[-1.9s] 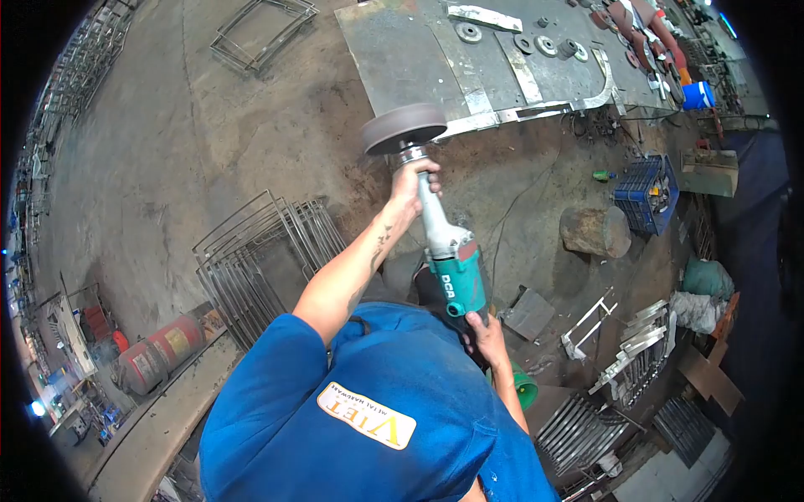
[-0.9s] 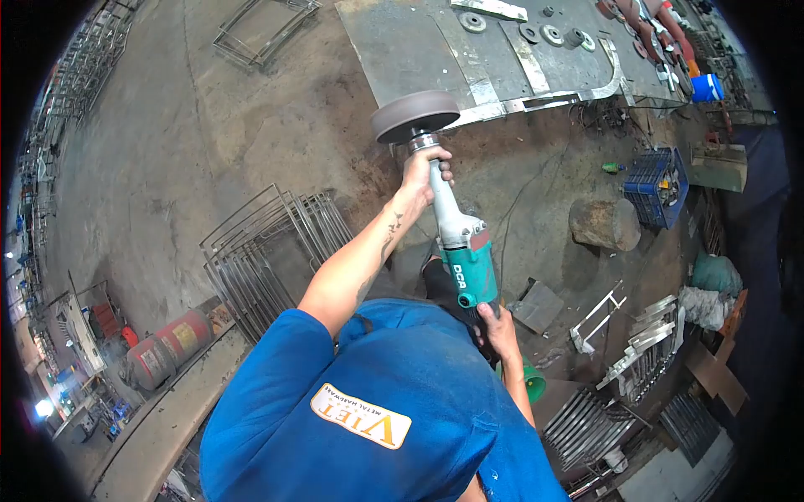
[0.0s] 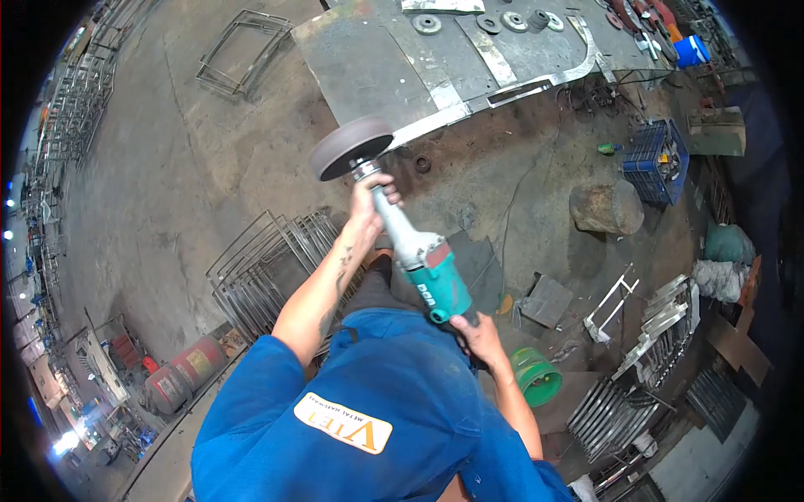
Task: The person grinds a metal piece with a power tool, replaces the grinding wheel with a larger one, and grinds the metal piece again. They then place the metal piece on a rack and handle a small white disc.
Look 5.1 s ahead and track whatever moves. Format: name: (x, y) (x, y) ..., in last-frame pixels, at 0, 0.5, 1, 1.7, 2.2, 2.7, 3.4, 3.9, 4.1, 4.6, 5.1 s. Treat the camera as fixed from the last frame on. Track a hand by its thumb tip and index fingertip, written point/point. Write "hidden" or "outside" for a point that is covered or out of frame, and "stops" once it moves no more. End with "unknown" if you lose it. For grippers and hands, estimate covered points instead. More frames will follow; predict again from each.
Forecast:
teal power grinder with abrasive wheel: (416, 247) (413, 247) (419, 248) (412, 251) (406, 252) (400, 256) (372, 271) (375, 262) (395, 256) (409, 255) (405, 253)
left hand: (387, 176)/(383, 181) (393, 175)/(389, 179) (395, 177)/(392, 181) (390, 177)/(386, 182) (383, 180)/(379, 185) (370, 187)/(366, 192) (329, 231)/(335, 234) (330, 205)/(335, 204) (364, 185)/(363, 187) (388, 181)/(386, 186) (385, 179)/(381, 184)
right hand: (453, 316)/(460, 327) (457, 315)/(463, 326) (459, 317)/(464, 329) (454, 317)/(459, 329) (449, 319)/(455, 332) (445, 321)/(451, 331) (424, 316)/(461, 315) (423, 329)/(446, 326) (432, 332)/(446, 332) (446, 325)/(453, 340) (443, 323)/(451, 337)

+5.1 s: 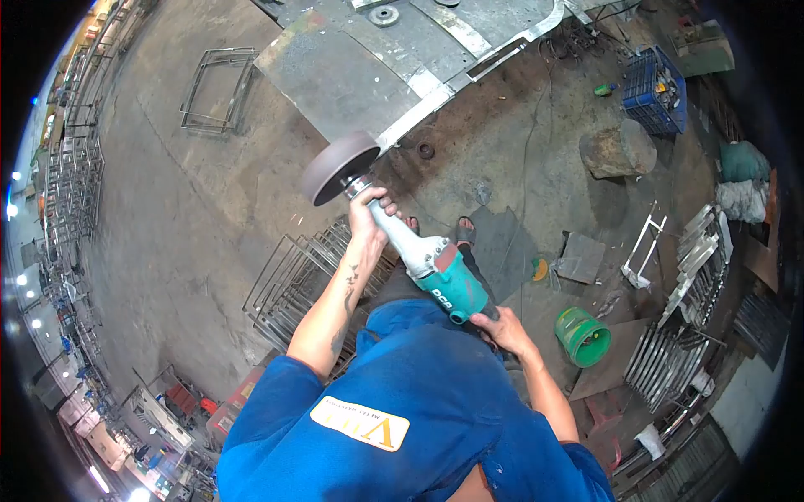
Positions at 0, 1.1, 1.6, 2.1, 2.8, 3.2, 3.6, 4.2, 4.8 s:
teal power grinder with abrasive wheel: (422, 254) (423, 252) (424, 250) (428, 250) (412, 273) (447, 273) (570, 223) (614, 205) (637, 202)
left hand: (384, 185)/(381, 190) (382, 184)/(380, 191) (384, 182)/(381, 187) (386, 183)/(385, 188) (354, 226)/(355, 231) (406, 227)/(411, 232) (446, 212)/(448, 211) (521, 121)/(511, 125) (493, 59)/(497, 74)
right hand: (475, 314)/(486, 325) (474, 312)/(483, 321) (476, 310)/(485, 317) (476, 310)/(486, 318) (472, 315)/(487, 319) (500, 324)/(530, 317) (581, 265)/(583, 273) (615, 217)/(613, 220) (638, 193)/(633, 194)

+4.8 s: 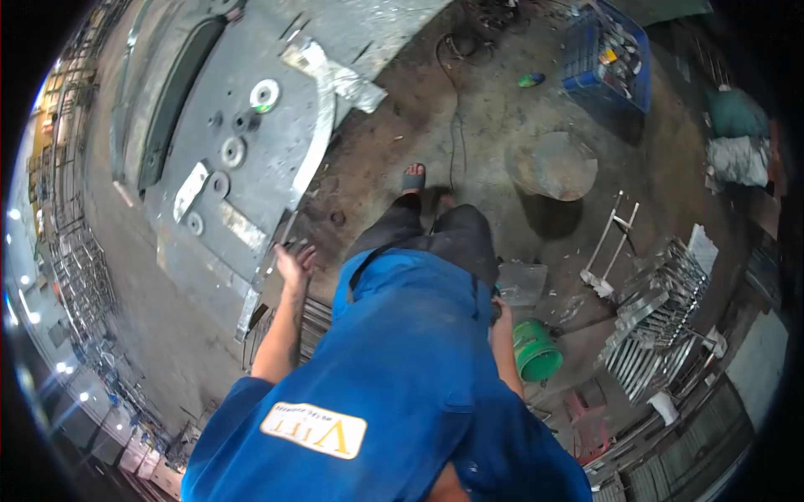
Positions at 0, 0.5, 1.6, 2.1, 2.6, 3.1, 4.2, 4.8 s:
teal power grinder with abrasive wheel: (495, 311) (501, 211) (510, 191) (505, 184) (504, 182) hidden hidden hidden
left hand: (275, 242)/(296, 238) (350, 294)/(342, 297) (377, 321)/(369, 322) (378, 317)/(370, 318) (374, 303)/(366, 305) (264, 332)/(249, 336) (237, 333)/(228, 326) (237, 327)/(232, 320)
right hand: (499, 299)/(495, 298) (509, 236)/(510, 240) (529, 202)/(528, 198) (523, 205)/(523, 194) (520, 205)/(521, 200) (462, 184)/(468, 178) (327, 120)/(335, 119) (306, 137)/(307, 141)

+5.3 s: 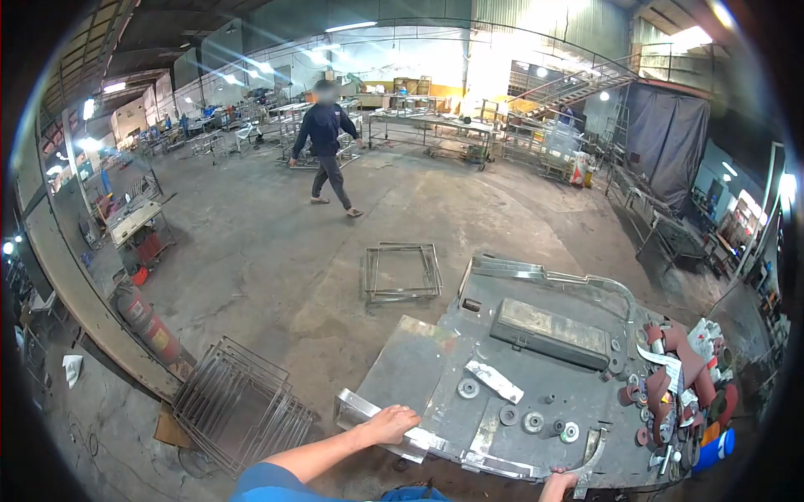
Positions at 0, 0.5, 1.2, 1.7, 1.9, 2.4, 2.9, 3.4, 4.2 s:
long curved steel piece: (484, 462) (493, 481) outside hidden hidden hidden hidden hidden hidden
left hand: (401, 428)/(411, 424) (408, 450)/(414, 445) (461, 493)/(470, 492) outside outside unknown
right hand: (578, 461)/(570, 459) (607, 489)/(595, 483) unknown

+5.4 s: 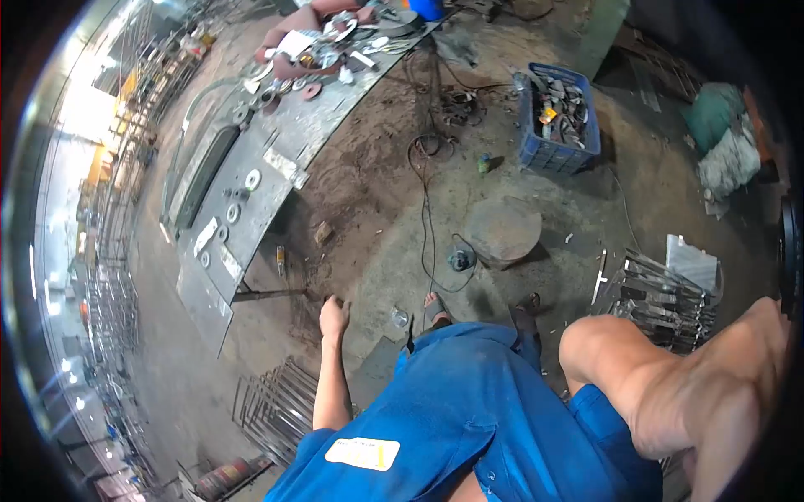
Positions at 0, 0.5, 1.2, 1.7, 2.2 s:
small white disc: (379, 43) (379, 43) (379, 43) (373, 39) (337, 40)
left hand: (351, 302)/(342, 301) (350, 332)/(344, 332) (317, 160)/(313, 167) (308, 95)/(309, 104) (302, 87)/(302, 96)
right hand: (707, 374)/(692, 385) (508, 234)/(539, 262) (382, 37)/(378, 31) (371, 41)/(373, 31) (337, 46)/(336, 34)

